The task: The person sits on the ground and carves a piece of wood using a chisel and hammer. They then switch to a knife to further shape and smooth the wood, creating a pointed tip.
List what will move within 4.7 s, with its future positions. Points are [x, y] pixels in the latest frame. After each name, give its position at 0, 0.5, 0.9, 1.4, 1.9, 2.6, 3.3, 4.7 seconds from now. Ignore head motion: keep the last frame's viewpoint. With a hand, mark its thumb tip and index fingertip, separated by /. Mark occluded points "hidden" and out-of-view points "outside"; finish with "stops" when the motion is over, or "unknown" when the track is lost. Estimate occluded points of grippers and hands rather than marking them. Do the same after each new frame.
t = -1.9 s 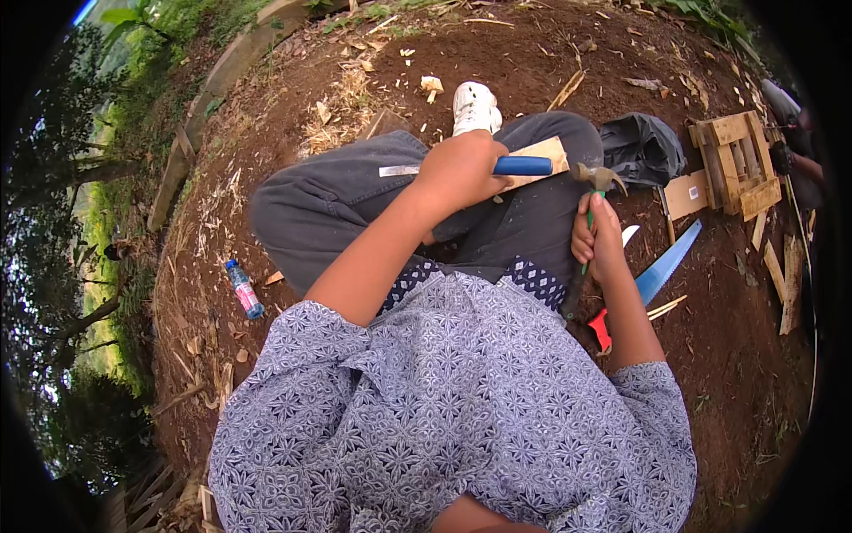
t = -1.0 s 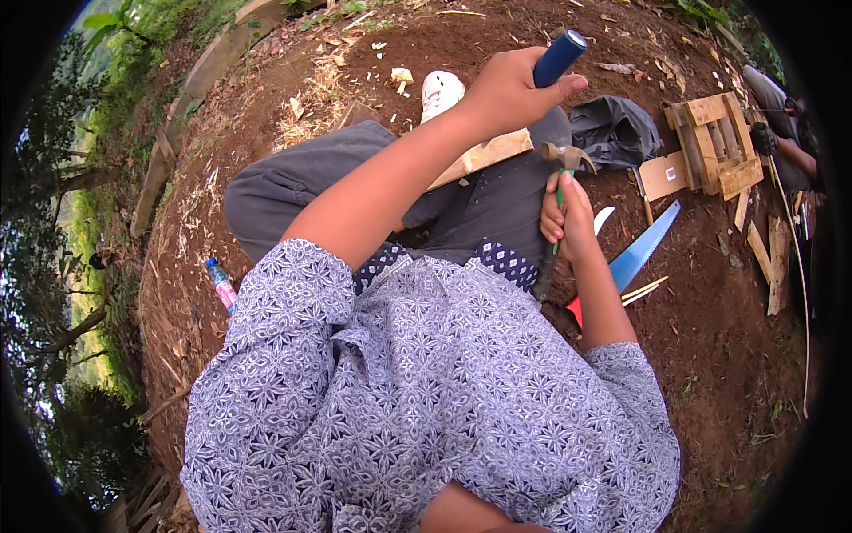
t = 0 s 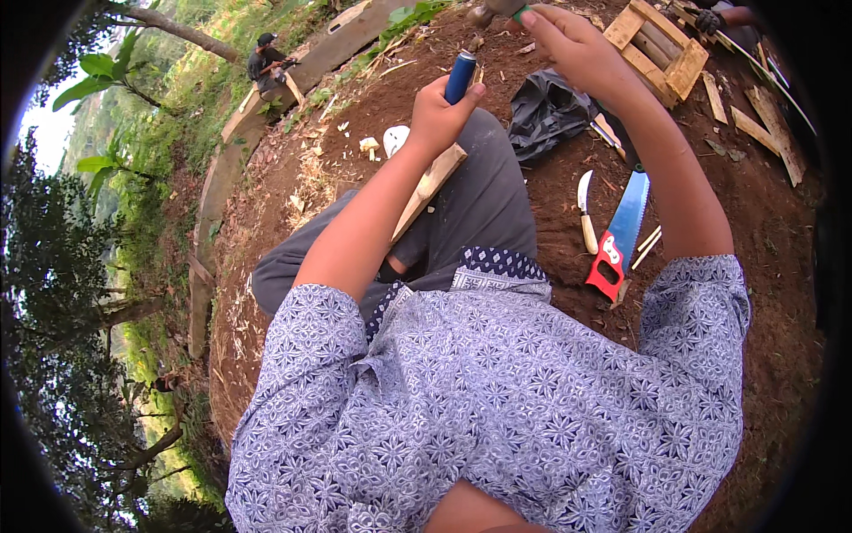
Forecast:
blue-handled chisel: [454, 93] [451, 99] [441, 98] [445, 99] [377, 126] [409, 155] [426, 108] [457, 89]
green-handled claw hammer: [566, 60] [518, 60] [561, 94] [571, 97] [547, 107] [513, 180] [514, 177] [564, 88]
long wooden plank: [426, 189] [426, 189] [426, 189] [426, 189] [426, 189] [406, 208] [409, 193] [409, 193]
left hand: [484, 88]/[471, 96] [480, 96]/[464, 109] [468, 94]/[458, 106] [473, 95]/[459, 107] [394, 98]/[390, 121] [429, 179]/[417, 161] [456, 68]/[447, 88] [480, 80]/[473, 87]
right hand: [531, 15]/[519, 26] [503, 39]/[503, 46] [508, 12]/[501, 33] [493, 34]/[501, 45] [507, 60]/[508, 82] [491, 145]/[488, 161] [493, 141]/[489, 160] [506, 17]/[506, 40]

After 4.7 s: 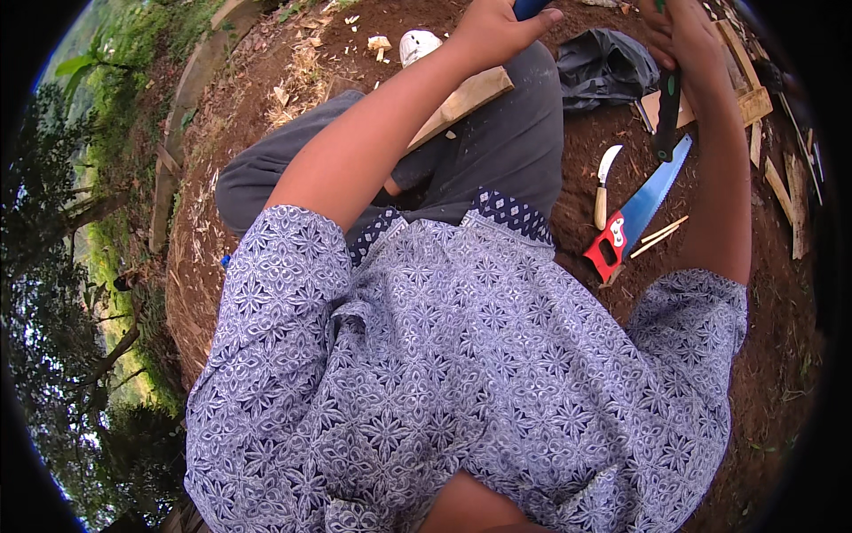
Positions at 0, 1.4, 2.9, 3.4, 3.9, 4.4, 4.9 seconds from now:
blue-handled chisel: [523, 11] [513, 14] [359, 60] outside outside outside [517, 5]
green-handled claw hammer: [668, 73] [655, 77] [556, 114] [554, 115] [641, 59] [645, 36] [643, 56]
left hand: [558, 12]/[541, 16] [546, 15]/[530, 16] [359, 20]/[359, 50] outside/[488, 0] outside/[522, 1] outside/[521, 3] [530, 16]/[523, 18]
right hand: outside outside [559, 65]/[537, 82] [558, 64]/[535, 81] outside outside outside

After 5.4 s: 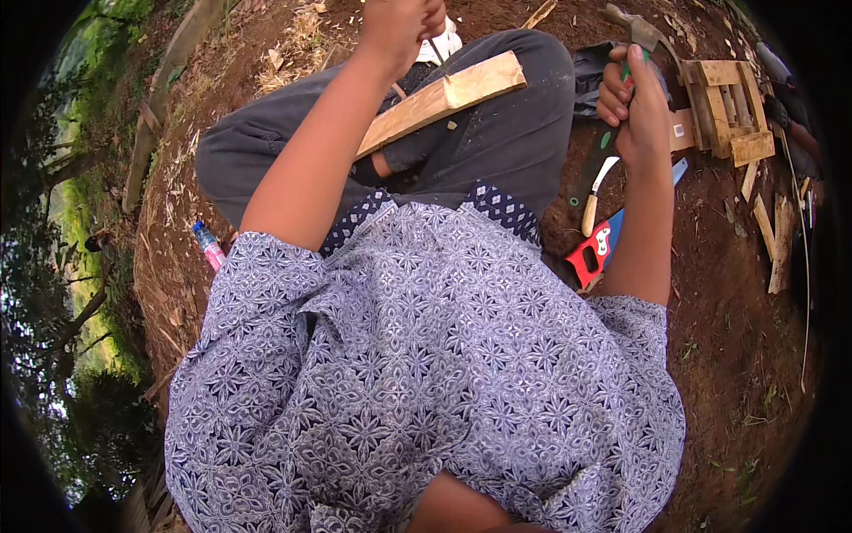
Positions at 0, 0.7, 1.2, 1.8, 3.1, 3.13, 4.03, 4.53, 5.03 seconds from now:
blue-handled chisel: [431, 43] [414, 29] [423, 19] [439, 11] [421, 4] [426, 6] [440, 11] [413, 29] [380, 59]
green-handled claw hammer: [619, 100] [572, 130] [571, 131] [574, 126] [594, 99] [599, 93] outside outside [261, 5]
left hand: outside outside outside outside outside outside [463, 15]/[452, 7] [433, 21]/[426, 16] [389, 50]/[385, 46]
right hand: [636, 49]/[608, 55] [581, 83]/[557, 93] [580, 80]/[556, 92] [585, 81]/[561, 92] [578, 41]/[560, 61] [581, 31]/[562, 48] outside outside outside

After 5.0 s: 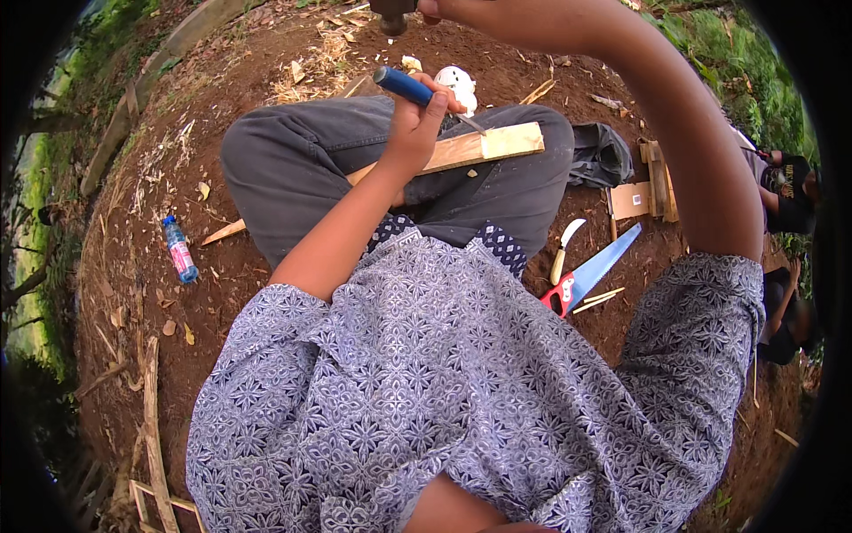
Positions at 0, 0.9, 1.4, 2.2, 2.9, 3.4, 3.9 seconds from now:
blue-handled chisel: [429, 100] [464, 85] [467, 92] [417, 119] [546, 139] [552, 143] [553, 130]
green-handled claw hammer: [397, 13] [608, 130] [635, 141] [596, 136] [565, 197] [558, 206] [557, 198]
long wooden plank: [450, 152] [450, 152] [450, 152] [450, 152] [421, 156] stops
left hand: [440, 94]/[435, 90] [483, 90]/[472, 80] [487, 99]/[475, 84] [403, 99]/[409, 103] [552, 146]/[536, 103] [522, 207]/[521, 157] [521, 193]/[527, 143]
right hand: [440, 1]/[455, 6] [608, 87]/[579, 86] [617, 30]/[583, 40] [600, 99]/[575, 102] [542, 188]/[557, 179] [554, 178]/[560, 174] [555, 171]/[564, 166]

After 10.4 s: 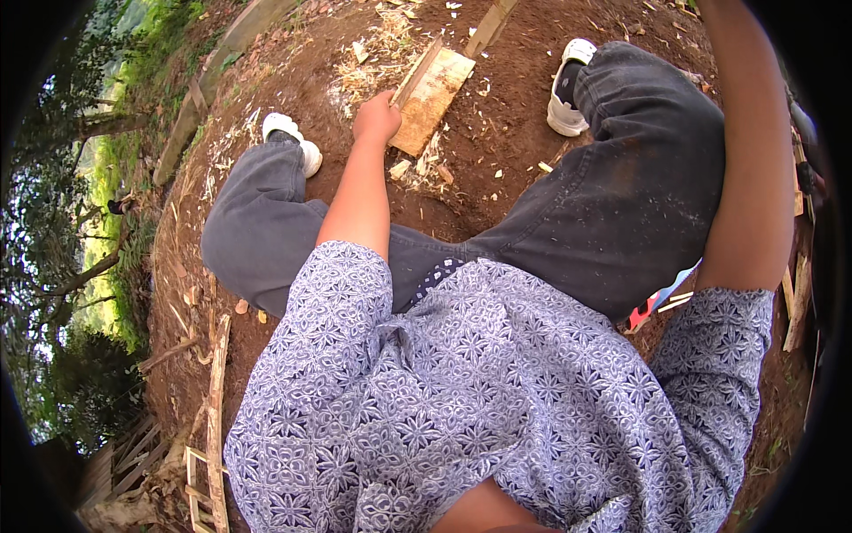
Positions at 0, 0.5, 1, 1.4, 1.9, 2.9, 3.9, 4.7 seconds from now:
long wooden plank: hidden hidden [365, 43] [354, 40] [522, 3] [620, 57] [620, 57] [506, 53]
short wooden block: [430, 99] [427, 100] [432, 101] [438, 105] [465, 101] stops
left hand: [391, 108]/[392, 95] [394, 108]/[393, 97] [405, 110]/[400, 98] [414, 114]/[406, 102] [402, 95]/[414, 101] [447, 84]/[439, 95] [442, 88]/[437, 93] [468, 113]/[421, 91]

